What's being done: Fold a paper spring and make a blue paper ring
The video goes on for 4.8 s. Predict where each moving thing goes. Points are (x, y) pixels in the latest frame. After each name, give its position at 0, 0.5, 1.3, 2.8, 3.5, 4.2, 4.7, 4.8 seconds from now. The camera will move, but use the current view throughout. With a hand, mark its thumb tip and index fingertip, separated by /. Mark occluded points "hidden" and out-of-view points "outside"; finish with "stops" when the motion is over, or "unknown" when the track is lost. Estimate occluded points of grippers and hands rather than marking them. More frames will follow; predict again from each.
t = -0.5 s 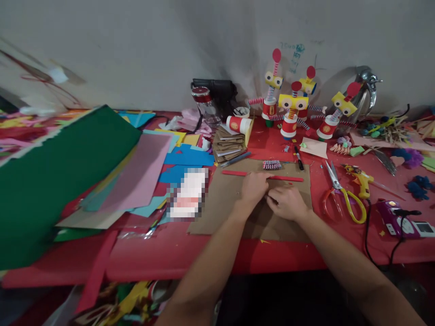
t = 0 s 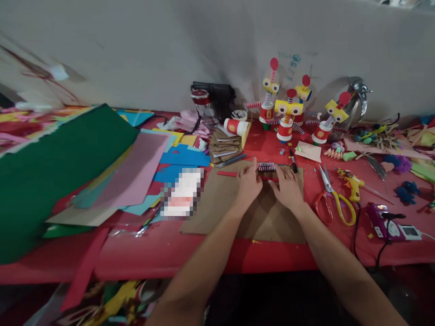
long wide blue paper strip: (186, 158) (186, 158) (186, 158) (196, 158) (231, 124) (262, 156) (268, 186) (275, 190)
left hand: (255, 178)/(256, 157) (259, 177)/(255, 158) (254, 177)/(255, 168) (197, 162)/(198, 152) (225, 118)/(218, 114) (239, 141)/(231, 142) (245, 162)/(239, 161) (251, 165)/(245, 164)
right hand: (271, 180)/(273, 166) (277, 178)/(275, 164) (278, 182)/(276, 179) (281, 181)/(273, 182) (279, 173)/(273, 170) (283, 169)/(285, 165) (279, 186)/(268, 180) (274, 196)/(266, 184)

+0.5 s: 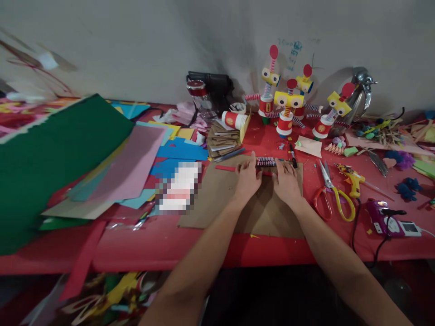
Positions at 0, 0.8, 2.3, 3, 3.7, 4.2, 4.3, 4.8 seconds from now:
long wide blue paper strip: (183, 151) (183, 151) (193, 152) (227, 115) (261, 150) (266, 181) (273, 185) (266, 169)
left hand: (258, 172)/(254, 152) (253, 171)/(254, 163) (195, 156)/(196, 145) (221, 109)/(213, 104) (236, 134)/(229, 135) (243, 157)/(237, 155) (249, 159)/(244, 158) (254, 164)/(254, 163)
right hand: (276, 173)/(275, 159) (277, 178)/(275, 174) (280, 177)/(272, 177) (277, 168)/(272, 165) (283, 164)/(284, 160) (278, 181)/(266, 175) (272, 191)/(265, 178) (268, 182)/(268, 183)

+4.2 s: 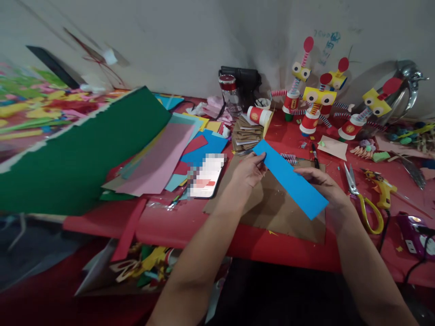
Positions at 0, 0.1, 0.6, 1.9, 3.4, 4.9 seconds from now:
long wide blue paper strip: (291, 179) (298, 184) (294, 167) (290, 177) (296, 165) (290, 158)
left hand: (266, 152)/(261, 151) (273, 156)/(268, 154) (280, 161)/(279, 160) (288, 167)/(285, 165) (291, 173)/(285, 171) (290, 170)/(283, 175)
right hand: (304, 181)/(291, 173) (298, 191)/(289, 177) (293, 181)/(292, 181) (295, 183)/(290, 178) (301, 180)/(296, 179) (296, 178)/(293, 180)

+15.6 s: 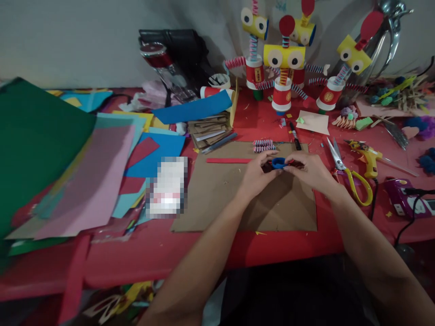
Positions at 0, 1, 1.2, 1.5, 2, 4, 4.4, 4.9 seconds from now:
short blue paper strip: (278, 163) (276, 148) (267, 138) (264, 176) (281, 178) hidden (268, 166) (268, 166)
yellow hot glue gun: (369, 157) (369, 157) (369, 157) (369, 157) (362, 139) (306, 187) (306, 189) (302, 192)
left hand: (281, 171)/(279, 153) (259, 153)/(261, 152) (248, 148)/(249, 149) (260, 149)/(259, 150) (273, 167)/(272, 162) unknown
right hand: (286, 167)/(283, 166) (287, 156)/(284, 155) (329, 146)/(323, 145) (370, 167)/(373, 159) (353, 154)/(356, 147) (306, 200)/(307, 191) (309, 199)/(308, 190) (305, 204)/(305, 194)

